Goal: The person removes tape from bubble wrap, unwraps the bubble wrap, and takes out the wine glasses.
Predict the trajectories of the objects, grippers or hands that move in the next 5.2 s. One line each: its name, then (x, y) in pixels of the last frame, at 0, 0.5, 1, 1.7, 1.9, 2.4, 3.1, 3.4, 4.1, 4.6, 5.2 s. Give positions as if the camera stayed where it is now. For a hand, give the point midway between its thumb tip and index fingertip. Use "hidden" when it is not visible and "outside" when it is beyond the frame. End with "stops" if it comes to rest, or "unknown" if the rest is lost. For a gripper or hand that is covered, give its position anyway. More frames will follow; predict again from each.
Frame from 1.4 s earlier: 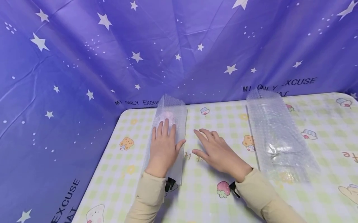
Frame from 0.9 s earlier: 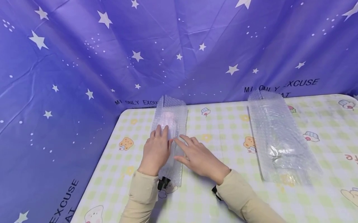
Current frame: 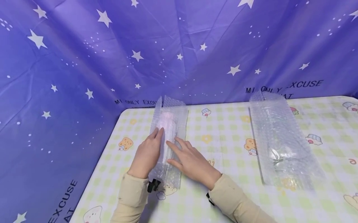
left hand: (165, 134) (166, 130) (166, 130) (168, 131) (168, 131) (168, 129) (168, 127) (166, 126) (162, 123) (156, 122) (152, 123)
right hand: (171, 151) (171, 151) (169, 153) (168, 154) (168, 155) (168, 155) (169, 157) (169, 157) (169, 154) (160, 160) (162, 163)

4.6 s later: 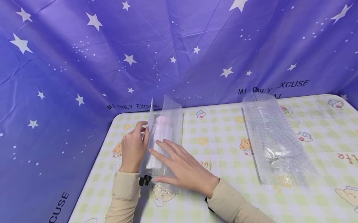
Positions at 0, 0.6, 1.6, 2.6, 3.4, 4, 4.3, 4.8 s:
left hand: (151, 126) (147, 127) (133, 127) (121, 130) (118, 137) (117, 142) (115, 144) (110, 142)
right hand: (157, 165) (159, 168) (175, 154) (189, 151) (196, 155) (201, 163) (201, 162) (200, 159)

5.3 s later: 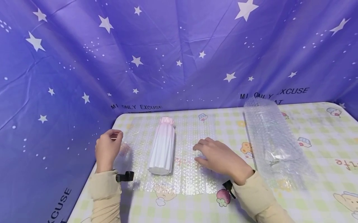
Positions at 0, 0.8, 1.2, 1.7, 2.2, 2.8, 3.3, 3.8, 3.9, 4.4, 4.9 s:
left hand: (124, 132) (170, 124) (195, 126) (223, 132) (250, 133) (272, 133) (273, 130) (272, 127) stops
right hand: (200, 156) (230, 140) (253, 132) (272, 127) (277, 132) (282, 130) (281, 133) (279, 134) (278, 135) (275, 136) (275, 136)

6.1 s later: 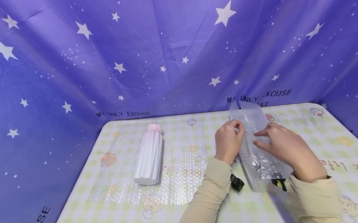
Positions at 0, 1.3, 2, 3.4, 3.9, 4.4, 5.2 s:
left hand: (246, 125) (235, 126) (227, 127) (217, 137) (219, 133) (227, 125) (254, 135)
right hand: (259, 140) (265, 134) (286, 134) unknown

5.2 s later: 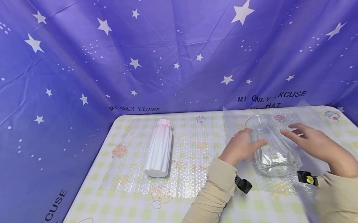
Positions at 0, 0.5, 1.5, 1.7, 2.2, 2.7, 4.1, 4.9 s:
clear glass vase: (271, 146) (271, 146) (275, 142) (278, 138) (284, 130) (286, 124) (285, 130) (286, 130)
left hand: (265, 135) (266, 135) (271, 134) (273, 131) (279, 124) (283, 124) (279, 129) (280, 129)
right hand: (293, 129) (284, 132) (288, 128) (291, 125) (299, 116) (303, 117) (298, 127) (299, 128)

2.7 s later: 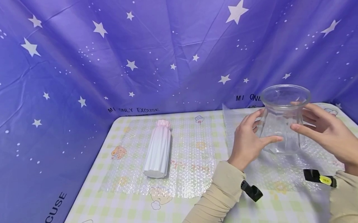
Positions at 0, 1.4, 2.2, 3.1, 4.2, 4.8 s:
left hand: (279, 123) (276, 127) (277, 127) (264, 117) (185, 122) (161, 126)
right hand: (299, 115) (295, 125) (296, 126) (323, 103) (221, 122) (187, 129)

